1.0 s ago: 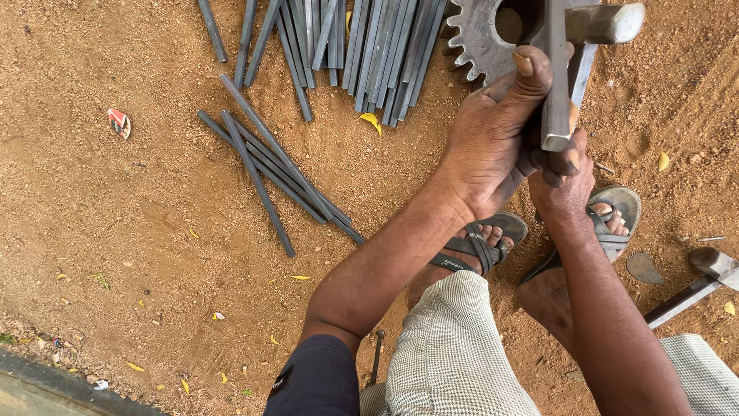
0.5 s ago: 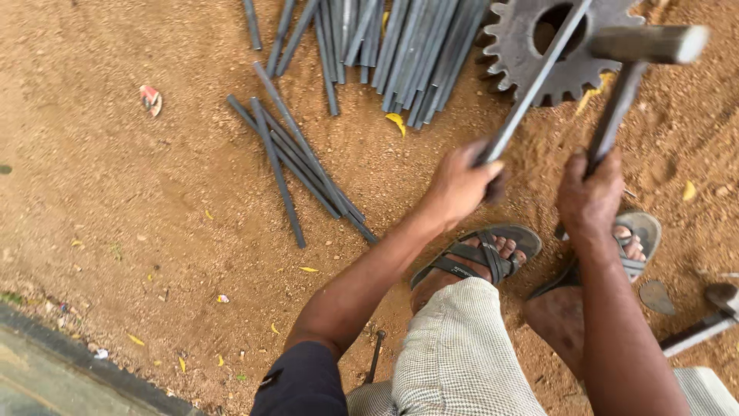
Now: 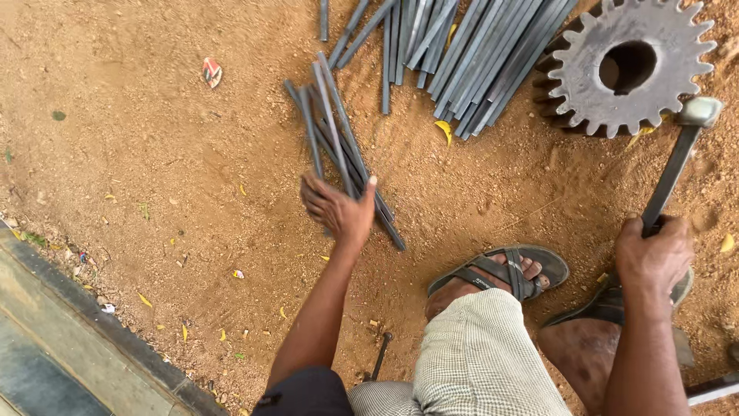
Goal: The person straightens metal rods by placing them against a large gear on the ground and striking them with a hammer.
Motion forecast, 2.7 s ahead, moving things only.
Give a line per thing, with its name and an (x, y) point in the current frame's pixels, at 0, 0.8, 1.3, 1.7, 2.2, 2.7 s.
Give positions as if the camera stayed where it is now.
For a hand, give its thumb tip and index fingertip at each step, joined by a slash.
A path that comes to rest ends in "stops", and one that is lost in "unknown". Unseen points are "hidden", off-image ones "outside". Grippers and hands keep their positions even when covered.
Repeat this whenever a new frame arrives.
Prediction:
metal-handled hammer: (674, 165) (688, 150) stops
small bundle of metal rods: (341, 153) (361, 151) (361, 157) (389, 156) (358, 69) (374, 138)
left hand: (378, 180)/(302, 172) (387, 170)/(352, 155) (376, 157)/(380, 161) (399, 200)/(403, 185) (389, 149)/(372, 112) (393, 148)/(376, 129)
right hand: (635, 225)/(653, 228) (650, 194)/(677, 177) (700, 226)/(728, 182) (403, 137)/(425, 102) (327, 103)/(337, 94) (358, 177)/(356, 156)

